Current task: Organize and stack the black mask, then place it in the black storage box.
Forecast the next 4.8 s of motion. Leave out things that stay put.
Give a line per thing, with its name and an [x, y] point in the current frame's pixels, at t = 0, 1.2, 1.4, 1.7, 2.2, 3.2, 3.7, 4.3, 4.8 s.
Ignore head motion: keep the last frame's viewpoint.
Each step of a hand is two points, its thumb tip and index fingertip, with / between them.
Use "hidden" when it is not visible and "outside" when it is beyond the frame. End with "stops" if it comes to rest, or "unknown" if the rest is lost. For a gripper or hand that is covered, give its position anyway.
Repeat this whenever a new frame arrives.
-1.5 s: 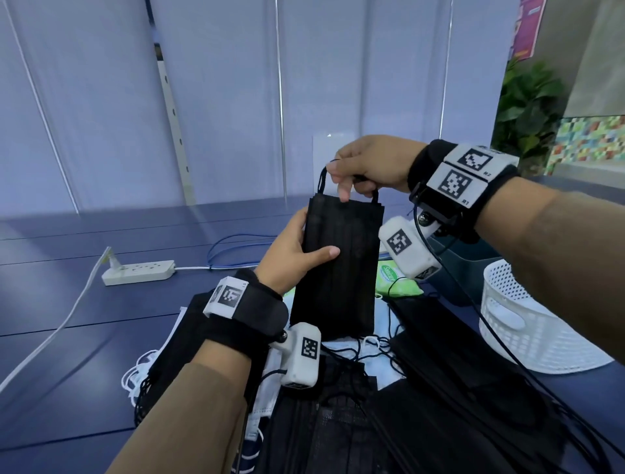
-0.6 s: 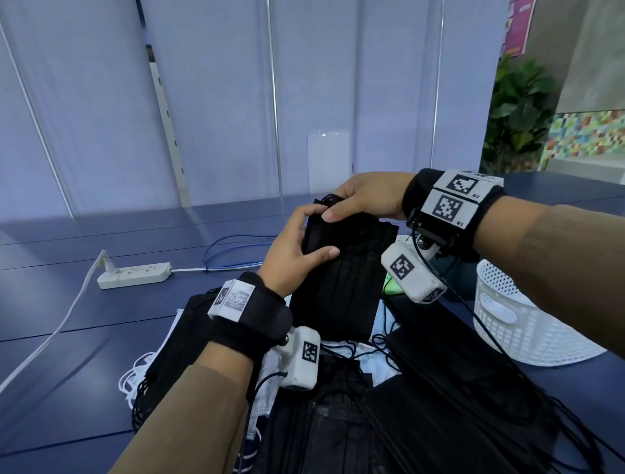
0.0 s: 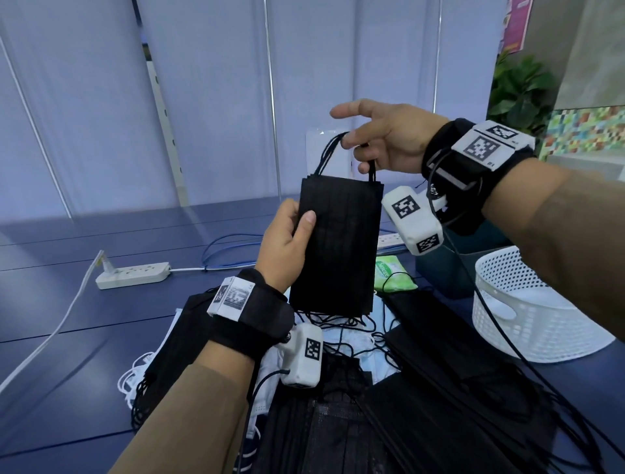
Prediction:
stack of black masks: [337, 246] [315, 213] [305, 221] [308, 228] [360, 222] [480, 225] hidden hidden hidden
stack of black masks: [464, 366] [464, 366] [464, 366] [464, 366] [464, 366] [464, 366] [464, 366] [464, 366] [456, 386]
left hand: [313, 211]/[316, 216] [314, 209]/[316, 199] [299, 203]/[306, 202] [297, 205]/[308, 210] [365, 201]/[370, 205] [448, 226]/[443, 212] [433, 264]/[431, 259] [447, 209]/[456, 216] [349, 250]/[367, 254]
right hand: [346, 144]/[331, 119] [334, 103]/[338, 97] [338, 198]/[323, 206] [341, 231]/[341, 213] [381, 173]/[383, 113] [508, 191]/[502, 190] [492, 245]/[489, 245] [473, 198]/[480, 195] [412, 328]/[424, 321]

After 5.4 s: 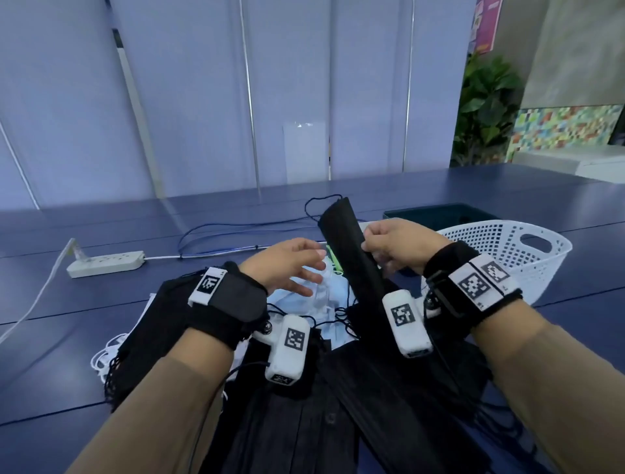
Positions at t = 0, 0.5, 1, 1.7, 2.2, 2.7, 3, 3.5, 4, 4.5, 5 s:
stack of black masks: [353, 252] [287, 244] [284, 238] [309, 239] [305, 250] [277, 240] [286, 248] [277, 242] [294, 229] [277, 229] [283, 241]
left hand: [324, 252]/[324, 254] [290, 231]/[293, 224] [278, 234]/[287, 223] [289, 235]/[296, 231] [269, 205]/[313, 220] [267, 227]/[282, 227] [277, 232]/[290, 234] [269, 230]/[282, 229] [271, 212]/[293, 216] [269, 236]/[275, 208] [270, 246]/[281, 228]
right hand: [361, 246]/[372, 244] [355, 283]/[371, 288] [353, 303]/[364, 296] [331, 202]/[318, 189] [315, 213]/[313, 203] [364, 343]/[383, 323] [375, 334]/[380, 324] [368, 213]/[358, 210] [304, 182]/[287, 173] [285, 200]/[293, 152] [294, 169]/[294, 162]

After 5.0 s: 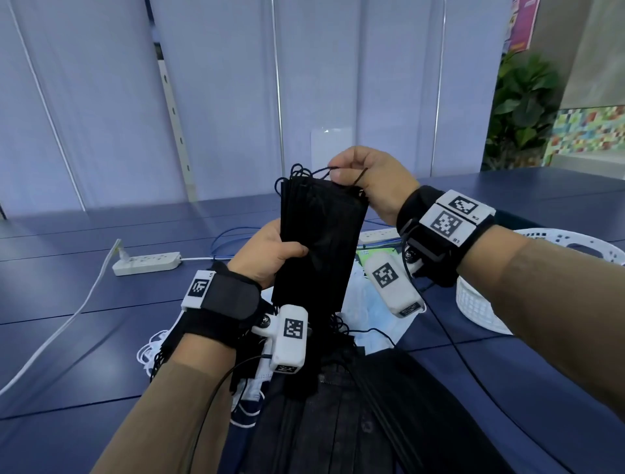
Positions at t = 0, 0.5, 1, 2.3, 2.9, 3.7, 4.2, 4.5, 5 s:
left hand: [305, 251]/[317, 234] [298, 245]/[313, 221] [298, 246]/[314, 221] [309, 222]/[306, 201] [313, 227]/[312, 208] [312, 226]/[311, 205] [312, 228]/[312, 208] stops
right hand: [331, 176]/[332, 169] [330, 198]/[323, 174] [343, 185]/[329, 149] [328, 196]/[318, 191] [315, 158]/[323, 161] [334, 189]/[321, 169] [322, 160]/[308, 145] [317, 160]/[307, 144] [319, 205]/[299, 163]

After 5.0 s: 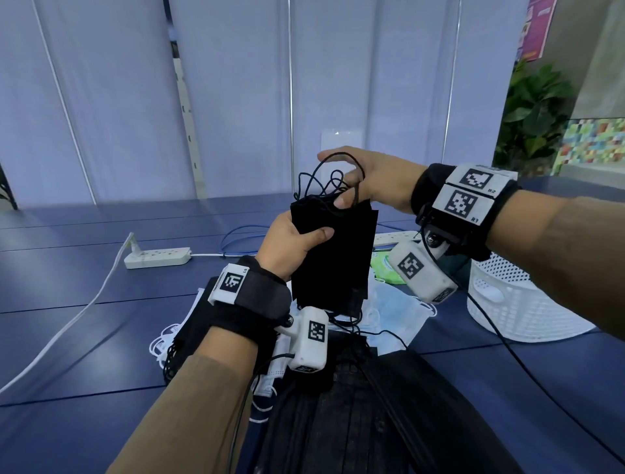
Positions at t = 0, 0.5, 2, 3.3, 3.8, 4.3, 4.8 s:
stack of black masks: [332, 256] [330, 254] [335, 251] [375, 231] [370, 236] [352, 235] [358, 248]
left hand: [331, 231]/[331, 211] [325, 225]/[328, 209] [328, 218]/[332, 207] [371, 229]/[362, 208] [363, 229]/[356, 213] [342, 214]/[350, 217] [342, 217]/[356, 223]
right hand: [338, 205]/[318, 162] [352, 159]/[323, 143] [336, 146]/[311, 134] [368, 112]/[338, 65] [369, 126]/[346, 81] [361, 220]/[356, 237] [367, 230]/[359, 239]

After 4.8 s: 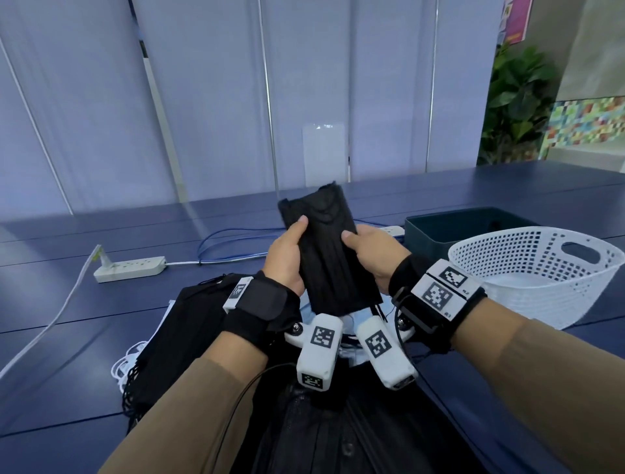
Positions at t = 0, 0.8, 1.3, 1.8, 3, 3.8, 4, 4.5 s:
stack of black masks: [329, 251] [338, 216] [342, 215] [422, 183] [461, 230] hidden hidden hidden
black pleated masks: [415, 425] [415, 425] [415, 425] [415, 425] [415, 425] [433, 460] [425, 418] [269, 274]
left hand: [309, 220]/[326, 225] [328, 208]/[330, 216] [346, 202]/[340, 198] [375, 169]/[375, 179] [433, 243]/[425, 245] [299, 287]/[304, 288] [298, 304]/[301, 300] [273, 244]/[281, 240]
right hand: [338, 232]/[331, 241] [350, 192]/[359, 159] [387, 176]/[386, 124] [445, 158]/[440, 156] [468, 210]/[463, 212] [383, 389]/[364, 338] [397, 342]/[379, 309] [316, 274]/[332, 271]

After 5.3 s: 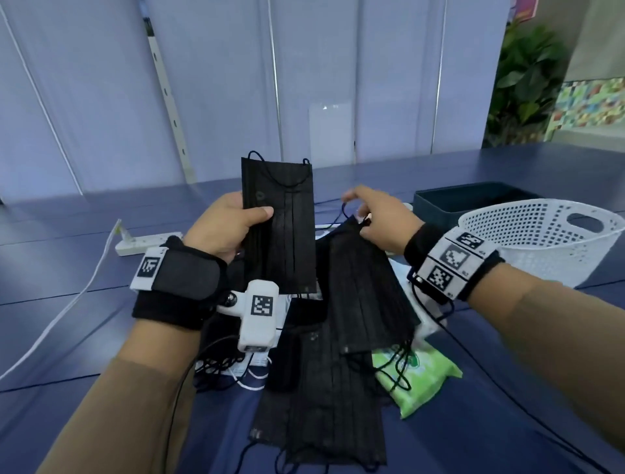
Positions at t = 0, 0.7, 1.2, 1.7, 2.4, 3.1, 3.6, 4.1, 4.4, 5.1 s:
black pleated masks: [279, 227] [319, 267] [328, 286] [319, 239] [304, 247] [294, 237] [334, 246] [310, 269] [333, 291] [347, 249]
bunch of black masks: [366, 288] [371, 300] [377, 311] [378, 250] [365, 298] [361, 303] [387, 303] [387, 303] [399, 297] [408, 257]
left hand: [272, 209]/[284, 202] [305, 249]/[320, 239] [312, 266]/[326, 259] [296, 200]/[329, 210] [280, 208]/[307, 218] [270, 194]/[293, 200] [301, 214]/[322, 222] [303, 236]/[308, 233] [321, 273]/[331, 264] [329, 227]/[344, 226]
right hand: [366, 229]/[344, 203] [403, 262]/[398, 259] [358, 282]/[383, 290] [385, 231]/[390, 230] [364, 281]/[377, 278] [342, 292]/[377, 290] [350, 250]/[338, 240] [359, 275]/[386, 291] [362, 287]/[381, 287] [371, 237]/[389, 233]

